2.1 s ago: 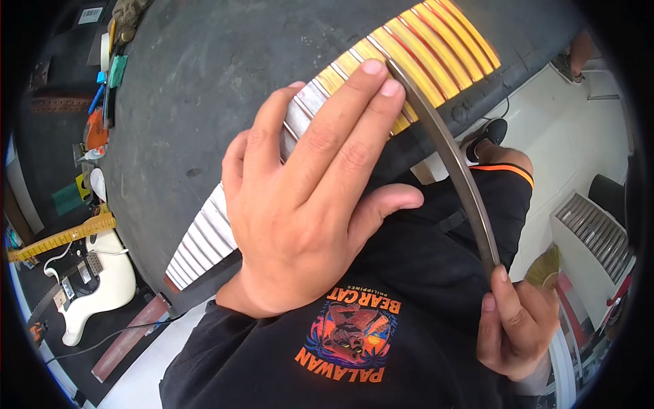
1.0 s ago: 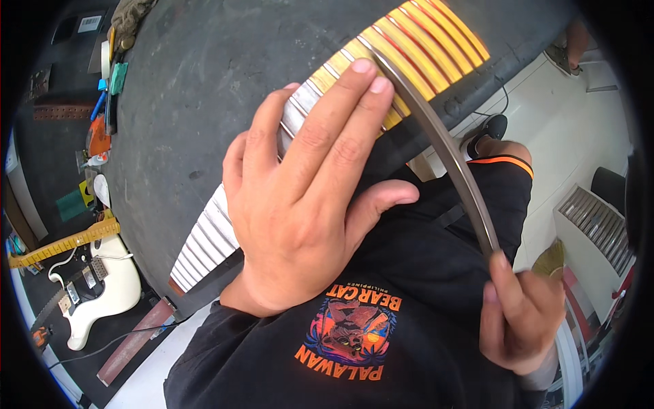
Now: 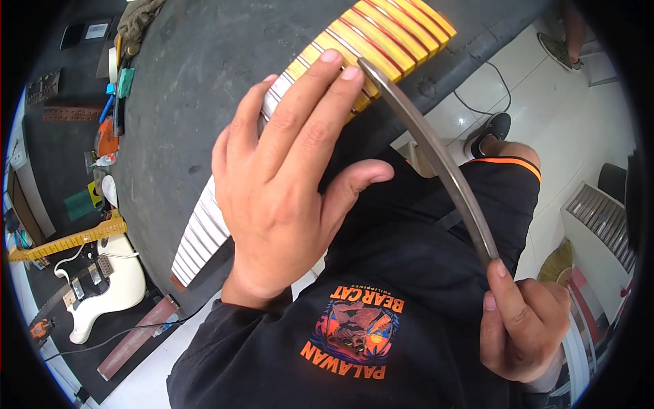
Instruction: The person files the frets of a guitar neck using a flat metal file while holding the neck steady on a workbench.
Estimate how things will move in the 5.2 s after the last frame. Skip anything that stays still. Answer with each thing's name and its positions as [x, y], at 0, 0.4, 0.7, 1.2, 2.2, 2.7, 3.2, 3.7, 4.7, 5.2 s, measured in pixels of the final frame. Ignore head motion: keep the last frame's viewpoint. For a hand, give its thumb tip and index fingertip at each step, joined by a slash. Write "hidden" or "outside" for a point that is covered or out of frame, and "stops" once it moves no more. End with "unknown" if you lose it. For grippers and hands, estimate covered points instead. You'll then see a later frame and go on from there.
flat metal file with wooden handle: [455, 182] [466, 178] [426, 95] [482, 167] [418, 71] [374, 41] [467, 157] [433, 151] [361, 62] [357, 61]
left hand: [387, 169]/[342, 75] [390, 173]/[351, 78] [392, 172]/[358, 79] [390, 175]/[362, 83] [386, 173]/[359, 79] [385, 172]/[357, 78] [380, 164]/[340, 75] [382, 175]/[341, 80] [395, 190]/[339, 79] [396, 191]/[336, 81]
right hand: [499, 303]/[496, 266] [505, 307]/[497, 268] [498, 234]/[469, 173] [503, 287]/[492, 245] [495, 204]/[468, 141] [479, 135]/[432, 76] [510, 284]/[507, 237] [494, 278]/[487, 215] [464, 185]/[431, 120] [465, 190]/[429, 120]

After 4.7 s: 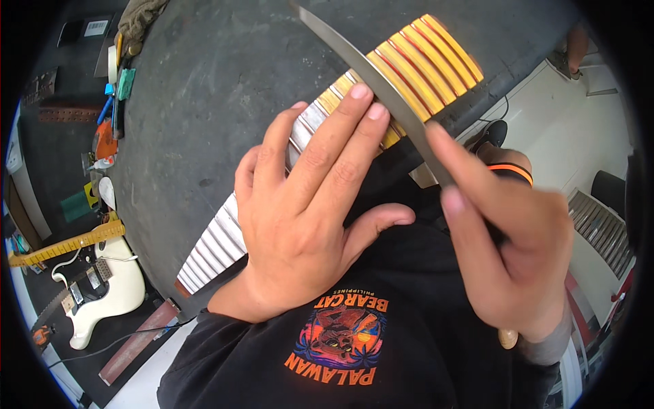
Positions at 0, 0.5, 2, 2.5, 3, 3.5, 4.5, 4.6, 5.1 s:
flat metal file with wooden handle: [384, 89] [382, 89] [473, 189] [452, 109] [403, 68] [523, 181] [471, 179] [460, 157] [479, 182]
left hand: [408, 213]/[364, 107] [409, 214]/[361, 108] [410, 209]/[383, 111] [406, 206]/[389, 117] [402, 210]/[385, 122] [366, 170]/[357, 110] [389, 193]/[387, 120] [391, 195]/[388, 120] [398, 209]/[389, 124]
right hand: [470, 211]/[447, 152] [471, 216]/[447, 155] [502, 310]/[496, 275] [497, 247]/[478, 188] [479, 182]/[443, 112] [512, 295]/[521, 261] [503, 288]/[494, 254] [502, 277]/[490, 238] [493, 281]/[482, 244]

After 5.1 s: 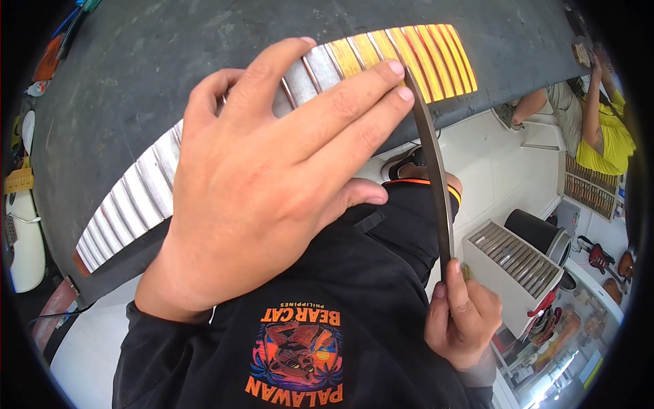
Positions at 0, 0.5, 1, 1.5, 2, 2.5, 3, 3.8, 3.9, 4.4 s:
flat metal file with wooden handle: [438, 181] [473, 170] [448, 183] [425, 74] [436, 101] [448, 177] [446, 179] [459, 174] [455, 183] [440, 140]
left hand: [363, 190]/[385, 97] [357, 193]/[398, 97] [350, 180]/[408, 96] [366, 173]/[419, 88] [352, 157]/[404, 85] [359, 167]/[414, 85] [357, 194]/[398, 99] [340, 183]/[403, 95] [341, 182]/[405, 95] [345, 185]/[402, 98]
right hand: [438, 278]/[443, 236] [471, 269]/[482, 229] [458, 292]/[464, 261] [464, 206]/[459, 152] [457, 225]/[463, 169] [450, 271]/[458, 233] [450, 269]/[458, 234] [462, 277]/[475, 241] [458, 285]/[469, 253] [461, 256]/[458, 210]

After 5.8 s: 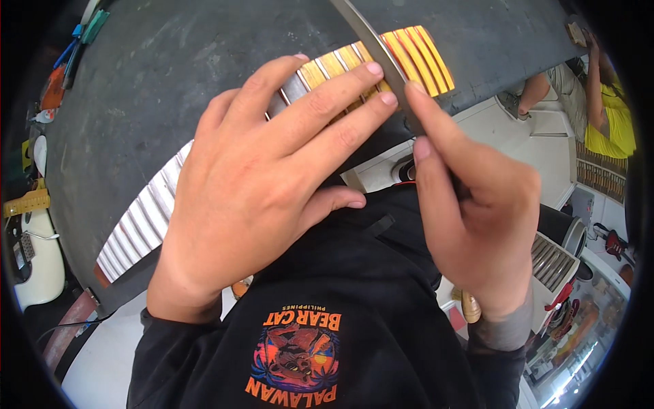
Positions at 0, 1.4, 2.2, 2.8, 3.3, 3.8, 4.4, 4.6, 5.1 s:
flat metal file with wooden handle: [382, 57] [400, 135] [423, 202] [412, 177] [364, 71] [434, 177] [422, 209] [417, 211] [371, 65]
left hand: [342, 196]/[378, 103] [339, 207]/[364, 114] [332, 211]/[364, 116] [335, 215]/[364, 121] [335, 212]/[364, 117] [336, 220]/[372, 113] [340, 207]/[365, 120] [337, 206]/[365, 119] [345, 202]/[363, 108]
right hand: [441, 180]/[424, 124] [446, 250]/[442, 194] [452, 298]/[455, 250] [444, 281]/[448, 232] [421, 188]/[406, 126] [456, 301]/[469, 258] [441, 307]/[450, 268] [439, 308]/[447, 273] [425, 186]/[410, 121]

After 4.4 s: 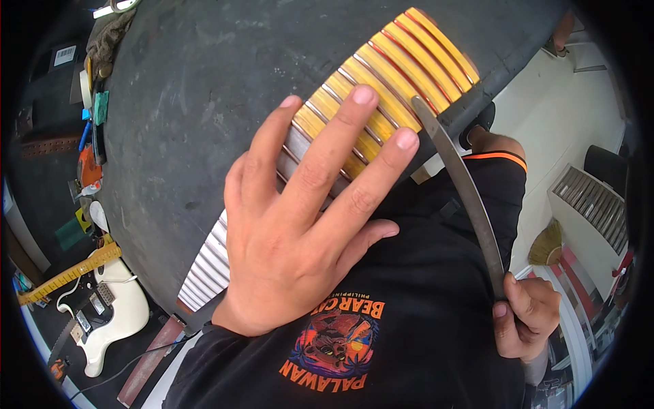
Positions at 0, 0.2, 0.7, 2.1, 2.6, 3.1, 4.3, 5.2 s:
flat metal file with wooden handle: [474, 204] [469, 207] [373, 74] [483, 191] [468, 201] [369, 72] [494, 178] [400, 103]
left hand: [383, 228]/[385, 140] [380, 227]/[385, 140] [386, 225]/[378, 129] [365, 214]/[381, 124] [362, 210]/[386, 124] [369, 210]/[378, 119] [369, 207]/[382, 124] [379, 224]/[383, 134]
right hand: [497, 306]/[501, 274] [495, 307]/[499, 278] [465, 197]/[434, 133] [498, 297]/[503, 258] [484, 295]/[490, 266] [441, 148]/[410, 85] [509, 290]/[515, 245] [480, 213]/[456, 151]

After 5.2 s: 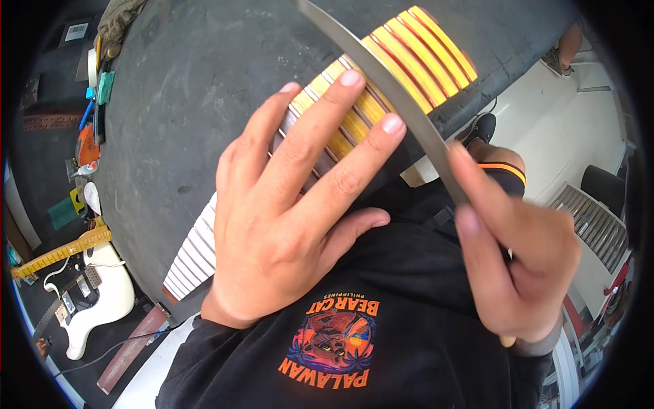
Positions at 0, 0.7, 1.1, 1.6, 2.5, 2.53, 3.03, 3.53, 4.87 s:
flat metal file with wooden handle: [400, 98] [403, 93] [470, 199] [409, 77] [476, 193] [474, 186] [449, 118] [415, 72] [473, 164]
left hand: [371, 221]/[380, 128] [367, 226]/[387, 135] [365, 231]/[388, 141] [361, 230]/[388, 140] [376, 226]/[386, 129] [376, 226]/[386, 129] [370, 228]/[397, 136] [354, 183]/[395, 124] [345, 187]/[389, 133]
right hand: [475, 215]/[453, 148] [478, 217]/[457, 155] [493, 299]/[492, 256] [480, 203]/[464, 131] [498, 300]/[497, 269] [497, 297]/[495, 265] [496, 246]/[483, 200] [498, 213]/[468, 153] [490, 263]/[484, 226]

